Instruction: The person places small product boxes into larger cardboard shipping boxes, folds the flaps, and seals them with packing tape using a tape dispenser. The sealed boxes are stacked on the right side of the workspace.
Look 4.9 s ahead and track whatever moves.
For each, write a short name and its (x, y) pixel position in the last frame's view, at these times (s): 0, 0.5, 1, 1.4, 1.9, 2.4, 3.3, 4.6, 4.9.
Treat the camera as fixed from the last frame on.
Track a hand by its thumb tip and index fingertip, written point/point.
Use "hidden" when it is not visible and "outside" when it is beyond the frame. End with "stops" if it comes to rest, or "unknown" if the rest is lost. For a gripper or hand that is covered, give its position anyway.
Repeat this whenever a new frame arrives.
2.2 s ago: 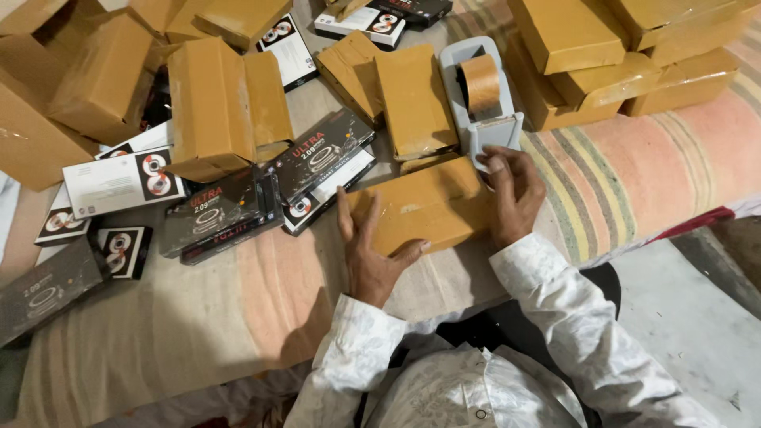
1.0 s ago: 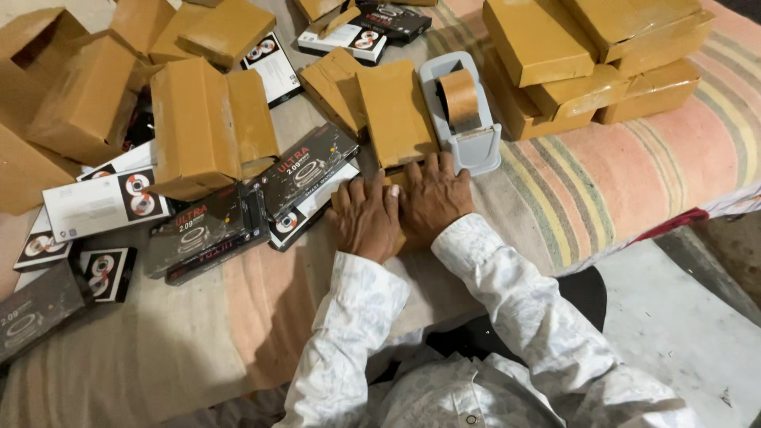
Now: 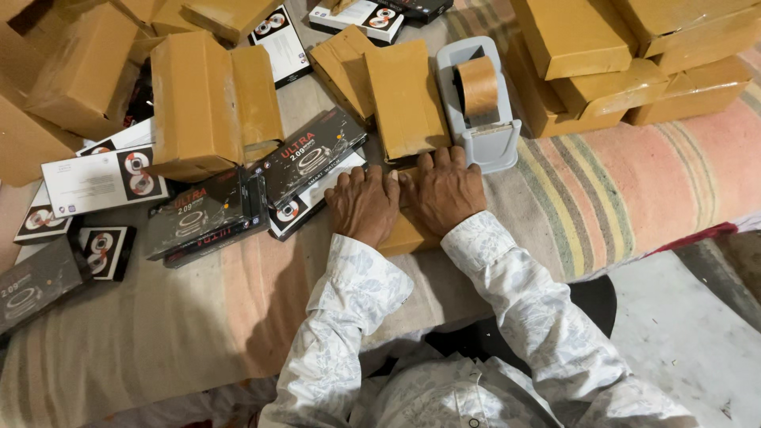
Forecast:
taped brown cardboard box: (407, 220) (404, 218) (402, 216) (399, 219) (401, 216) (407, 209) (647, 106) outside outside
slim brown cardboard box: (407, 99) (407, 99) (407, 99) (407, 99) (407, 99) (407, 99) (407, 99) (382, 119) (327, 197)
left hand: (392, 173)/(376, 181) (392, 174)/(375, 181) (390, 174)/(375, 181) (391, 175)/(380, 160) (390, 174)/(379, 171) (389, 179)/(381, 177) (365, 209)/(367, 199) (389, 165)/(384, 162) (309, 200)/(298, 191)
right hand: (404, 175)/(430, 165) (403, 178)/(428, 167) (403, 178)/(428, 170) (400, 178)/(419, 163) (403, 179)/(425, 173) (405, 226)/(411, 164) (632, 241)/(685, 141) (517, 219)/(519, 201) (518, 225)/(526, 199)

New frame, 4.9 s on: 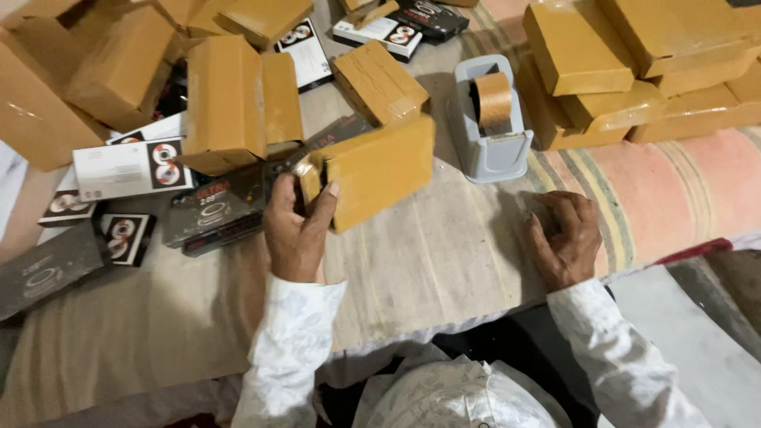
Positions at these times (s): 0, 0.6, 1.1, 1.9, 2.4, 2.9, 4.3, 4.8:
slim brown cardboard box: (375, 170) (395, 234) (420, 230) (400, 202) (345, 228) (287, 199) (378, 233) (378, 226)
black ULTRA product box: (333, 138) (333, 138) (333, 138) (333, 138) (333, 138) (331, 153) (389, 200) (387, 189)
left hand: (338, 188)/(327, 180) (418, 224)/(386, 185) (411, 242)/(391, 216) (356, 237)/(376, 210) (319, 276)/(355, 246) (328, 295)/(364, 261) (352, 174)/(365, 171) (345, 193)/(352, 183)
right hand: (528, 222)/(536, 197) (434, 221)/(435, 187) (448, 185)/(449, 205) (482, 187)/(477, 179) (442, 203)/(412, 208) (370, 141)/(379, 136) (418, 235)/(415, 173) (422, 212)/(427, 191)

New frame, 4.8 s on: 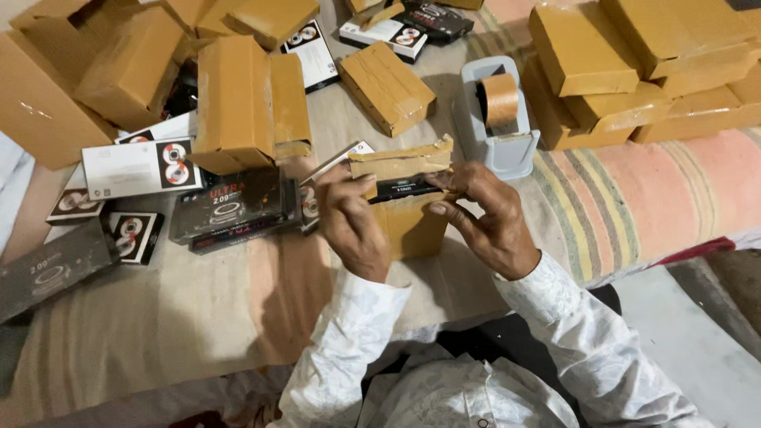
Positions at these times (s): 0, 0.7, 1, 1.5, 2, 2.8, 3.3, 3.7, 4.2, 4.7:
slim brown cardboard box: (408, 214) (416, 220) (417, 219) (416, 217) (416, 211) (420, 189) (402, 213) (405, 209) stops
strip of clear tape: hidden hidden hidden hidden hidden hidden hidden (502, 114) (503, 151) (491, 169)
left hand: (363, 191)/(369, 183) (374, 178)/(386, 174) (377, 183)/(388, 177) (377, 179)/(386, 175) (395, 176)/(399, 164) (433, 235)/(440, 152) (455, 244)/(465, 182) (462, 242)/(455, 198) (462, 240)/(459, 191) (460, 237)/(474, 174)
right hand: (436, 212)/(441, 191) (446, 184)/(433, 175) (451, 182)/(432, 174) (457, 187)/(457, 184) (458, 187)/(476, 180) (487, 211)/(469, 193) (507, 124)/(524, 111) (512, 111)/(525, 94) (514, 155)/(527, 149) (504, 160)/(504, 169)

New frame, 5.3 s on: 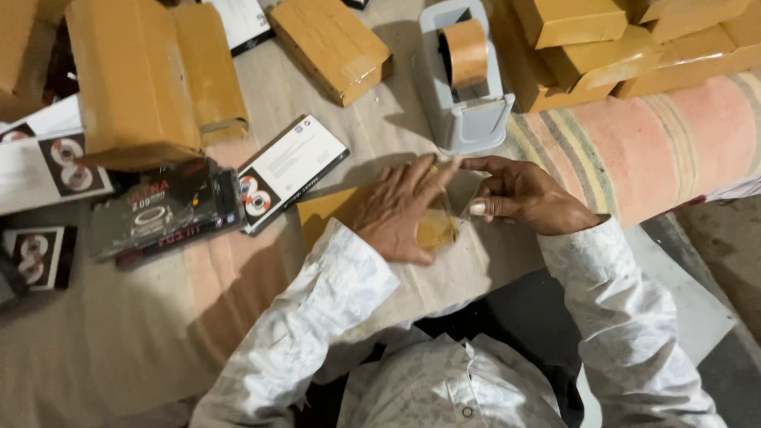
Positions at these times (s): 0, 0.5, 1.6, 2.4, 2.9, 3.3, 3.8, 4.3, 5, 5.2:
slim brown cardboard box: (371, 220) (375, 239) (425, 219) (404, 239) (412, 274) (416, 279) (424, 327) (411, 319) (403, 325) (405, 284)
strip of clear tape: (459, 190) (441, 235) (441, 193) (428, 198) hidden hidden hidden hidden hidden hidden
left hand: (427, 258)/(450, 152) (435, 283)/(403, 169) (458, 252)/(333, 145) (398, 217)/(386, 203) (412, 220)/(397, 213) (418, 263)/(397, 254) (415, 269)/(404, 265) (386, 253)/(378, 254) (372, 273)/(385, 252) (346, 255)/(367, 233)
right hand: (474, 203)/(460, 164) (439, 219)/(431, 158) (468, 220)/(494, 130) (450, 215)/(466, 134) (422, 235)/(433, 182) (447, 212)/(418, 185) (425, 243)/(418, 243) (416, 282)/(401, 260) (439, 264)/(438, 230) (471, 229)/(486, 180)

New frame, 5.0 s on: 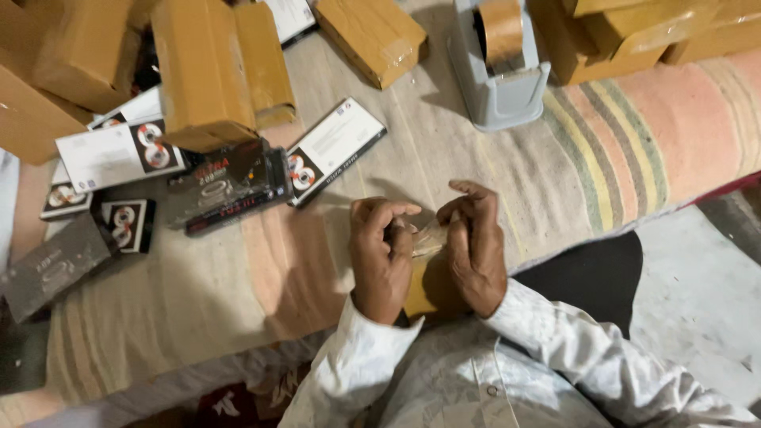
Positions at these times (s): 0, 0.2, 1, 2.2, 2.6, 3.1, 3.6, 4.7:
slim brown cardboard box: (430, 271) (425, 211) (429, 182) (416, 188) (411, 185) (420, 176) (422, 188) hidden
left hand: (400, 224)/(411, 202) (373, 187)/(388, 158) (430, 165)/(410, 127) (388, 179)/(361, 152) (385, 168)/(372, 161) (430, 235)/(388, 155) (384, 213)/(373, 177) (429, 204)/(411, 170)
right hand: (462, 215)/(460, 183) (485, 164)/(494, 111) (454, 120)/(438, 104) (406, 167)/(424, 148) (416, 161)/(434, 147) (443, 217)/(453, 146) (466, 201)/(470, 165) (654, 93)/(675, 62)

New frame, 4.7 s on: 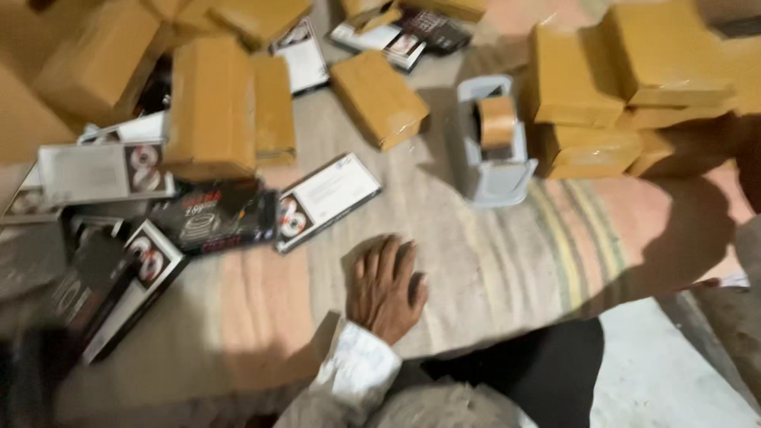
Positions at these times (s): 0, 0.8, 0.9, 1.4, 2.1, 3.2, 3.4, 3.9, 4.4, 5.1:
white and black product box: (327, 200) (357, 202) (391, 217) (388, 224) (410, 185) (410, 185) (410, 185) (405, 176) (362, 170) (415, 250)
large cardboard box with foam lining: (212, 107) (212, 107) (212, 107) (225, 104) (371, 154) (432, 245) (435, 263) (449, 265) (443, 264) (432, 256)
left hand: (423, 277)/(410, 242) (393, 225)/(364, 166) (408, 226)/(384, 168) (253, 170)/(215, 107) (356, 236)/(319, 194) (409, 309)/(393, 271) (419, 296)/(391, 299) (380, 197)/(354, 171) (336, 200)/(318, 183) (398, 222)/(375, 182)
right hand: (630, 206)/(648, 184) (448, 235)/(446, 210) (451, 228)/(455, 205) (447, 229)/(454, 209) (463, 197)/(457, 192) (465, 253)/(484, 244) (453, 303)/(457, 257) (447, 334)/(449, 223) (452, 325)/(453, 204) (447, 289)/(433, 206)

